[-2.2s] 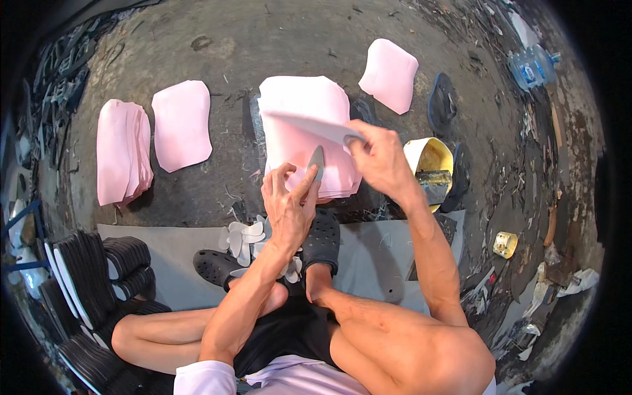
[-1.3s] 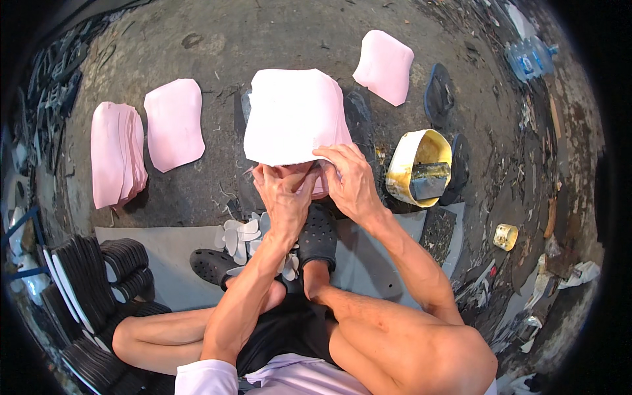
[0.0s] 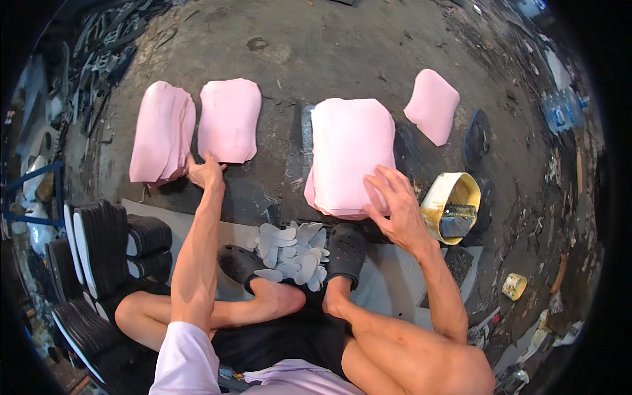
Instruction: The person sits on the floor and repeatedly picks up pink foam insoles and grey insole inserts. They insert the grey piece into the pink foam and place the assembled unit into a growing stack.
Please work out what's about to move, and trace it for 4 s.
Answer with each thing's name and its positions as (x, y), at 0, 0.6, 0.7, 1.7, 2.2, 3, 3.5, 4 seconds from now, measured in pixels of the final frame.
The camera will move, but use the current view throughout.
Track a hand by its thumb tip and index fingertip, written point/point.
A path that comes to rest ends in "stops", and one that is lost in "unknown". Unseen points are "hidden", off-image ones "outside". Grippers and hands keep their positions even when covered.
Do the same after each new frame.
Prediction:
pink foam sheet: (353, 153) (346, 154) (346, 153) (337, 139) (338, 129) (335, 131) (334, 135) (412, 99)
grey teardrop insert: hidden hidden hidden (341, 201) hidden hidden hidden (362, 118)
left hand: (198, 154)/(180, 151) (300, 241)/(293, 233) (300, 242)/(294, 234) (338, 211)/(340, 192) (352, 186)/(348, 169) (351, 185)/(348, 171) (347, 189)/(327, 170) (344, 213)/(357, 192)
right hand: (362, 206)/(363, 177) (368, 204)/(366, 192) (370, 195)/(368, 185) (356, 195)/(355, 169) (368, 163)/(367, 159) (361, 171)/(362, 168) (354, 185)/(357, 172) (429, 108)/(415, 113)

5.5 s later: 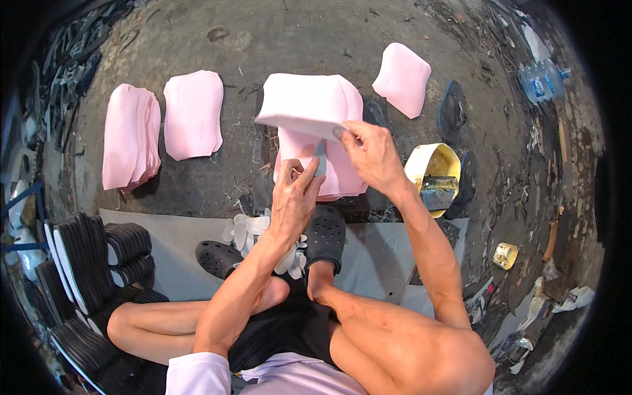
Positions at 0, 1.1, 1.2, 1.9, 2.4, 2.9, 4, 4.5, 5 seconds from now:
pink foam sheet: (301, 106) (301, 113) (301, 112) (275, 96) (193, 113) stops
pink foam sheet: hidden hidden hidden (334, 153) (334, 153) (318, 130) (345, 44) (311, 64) (309, 96)
grey teardrop insert: hidden hidden hidden hidden hidden hidden hidden (329, 138) (333, 122)
left hand: (321, 180)/(316, 161) (323, 173)/(317, 160) (323, 172)/(317, 161) (249, 137)/(238, 118) (184, 157)/(172, 157) (294, 222)/(281, 213) (284, 225)/(279, 215) (326, 147)/(326, 137) (311, 133)/(316, 119)
right hand: (342, 134)/(342, 134) (336, 156)/(330, 147) (336, 156)/(330, 147) (353, 139)/(344, 142) (342, 190)/(336, 158) (356, 159)/(347, 150) outside/(401, 6) (347, 18)/(352, 19) outside

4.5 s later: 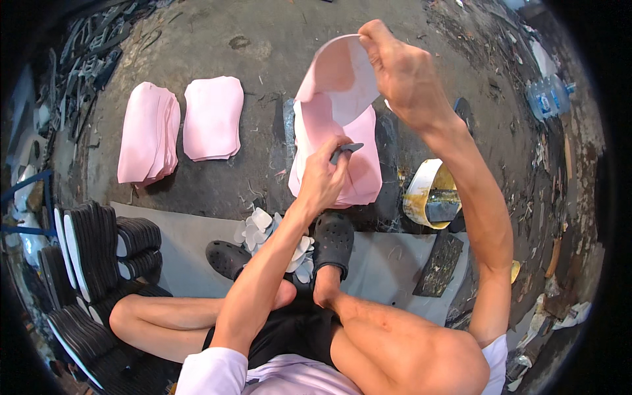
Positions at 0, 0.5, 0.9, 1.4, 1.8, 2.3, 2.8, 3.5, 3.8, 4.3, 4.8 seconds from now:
pink foam sheet: (339, 79) (332, 109) (329, 124) (333, 127) (329, 124) (331, 122) (331, 124) (338, 125) (316, 119) (263, 91) (271, 79)
grey teardrop insert: (348, 149) (352, 134) (324, 176) hidden hidden hidden hidden hidden hidden hidden (294, 97)
left hand: (345, 157)/(345, 148) (331, 143)/(337, 130) (336, 188)/(339, 175) (327, 191)/(332, 175) (331, 177)/(335, 165) (333, 175)/(335, 160) (334, 175)/(333, 164) (329, 165)/(335, 148) (330, 190)/(327, 162) (241, 115)/(235, 125) (233, 76)/(235, 74)
right hand: (372, 39)/(376, 40) outside (335, 176)/(335, 159) (345, 173)/(346, 159) (348, 161)/(347, 153) (354, 153)/(350, 148) (348, 163)/(346, 155) (354, 148)/(362, 129) (392, 93)/(392, 70) (337, 168)/(338, 163) (346, 166)/(342, 163)

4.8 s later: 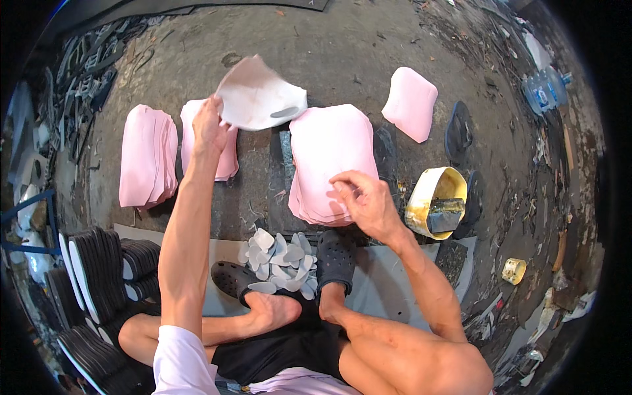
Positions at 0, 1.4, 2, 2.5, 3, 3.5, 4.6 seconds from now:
pink foam sheet: (259, 96) (207, 138) stops
pink foam sheet: (334, 158) (346, 121) (359, 139) (402, 94) (351, 143) (333, 175) (333, 175)
grey teardrop insert: hidden hidden (388, 137) (445, 121) (334, 181) (313, 208) (313, 208)
grey teardrop insert: hidden hidden hidden (265, 238) (260, 238) (303, 292) (328, 275)
left hand: (220, 96)/(221, 93) (297, 254)/(294, 237) (287, 253)/(285, 247) (276, 250)/(273, 244) (265, 246)/(262, 240) (305, 289)/(299, 281) (222, 326)/(205, 325)
right hand: (338, 184)/(335, 181) (371, 185)/(353, 157) (389, 140)/(383, 127) (469, 92)/(459, 80) (370, 195)/(364, 182) (315, 286)/(299, 261) (321, 271)/(319, 265)

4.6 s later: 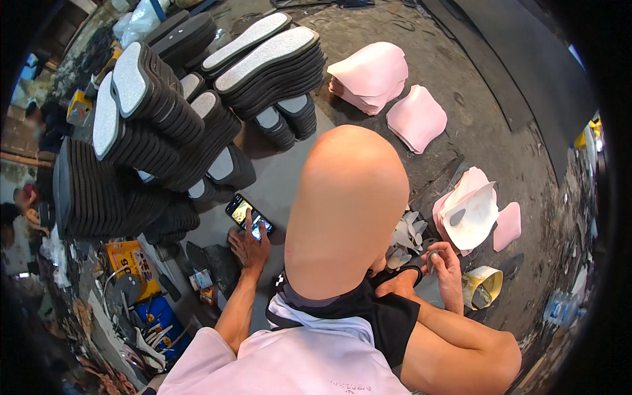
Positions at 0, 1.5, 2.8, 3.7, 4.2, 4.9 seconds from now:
pink foam sheet: (471, 214) (455, 211) (475, 183) (475, 187) (477, 188) (419, 120)
grey teardrop insert: (457, 217) (439, 215) (479, 216) hidden hidden hidden
grey teardrop insert: (431, 260) (394, 222) (455, 218) hidden hidden hidden
left hand: (262, 228)/(247, 212) (400, 223)/(395, 211) (445, 228)/(452, 218) (450, 225)/(453, 213) (450, 197)/(449, 191) (389, 127)/(369, 110)
right hand: (434, 252)/(429, 250) (478, 211)/(488, 196) (474, 218)/(470, 220) (465, 224)/(465, 219) (459, 230)/(463, 223) (457, 248)/(470, 224)

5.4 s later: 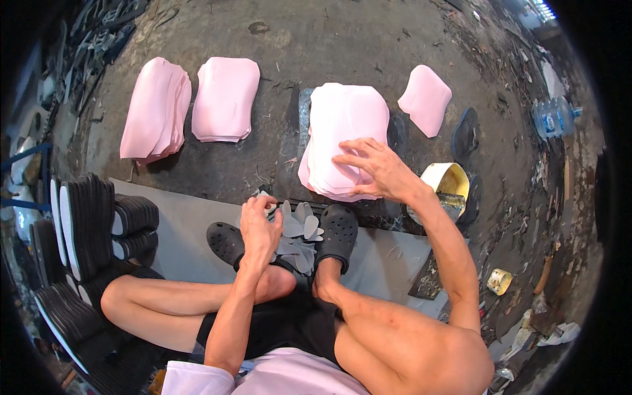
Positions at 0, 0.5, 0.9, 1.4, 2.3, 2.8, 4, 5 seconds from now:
pink foam sheet: (351, 133) (349, 113) (353, 135) (356, 132) (346, 122) (345, 104) (343, 110) (303, 87)
grey teardrop insert: hidden hidden (305, 215) (330, 166) (358, 141) (374, 126) hidden hidden
left hand: (281, 210)/(277, 202) (304, 215)/(291, 207) (305, 218)/(301, 204) (336, 169)/(338, 165) (337, 185)/(342, 172) (344, 171)/(339, 162) (342, 168)/(339, 152) (278, 87)/(274, 69)
right hand: (353, 191)/(337, 158) (384, 120)/(378, 116) (372, 168)/(366, 136) (376, 185)/(371, 167) (347, 174)/(350, 159) (374, 135)/(369, 125) (361, 149)/(356, 138) (383, 157)/(378, 147)

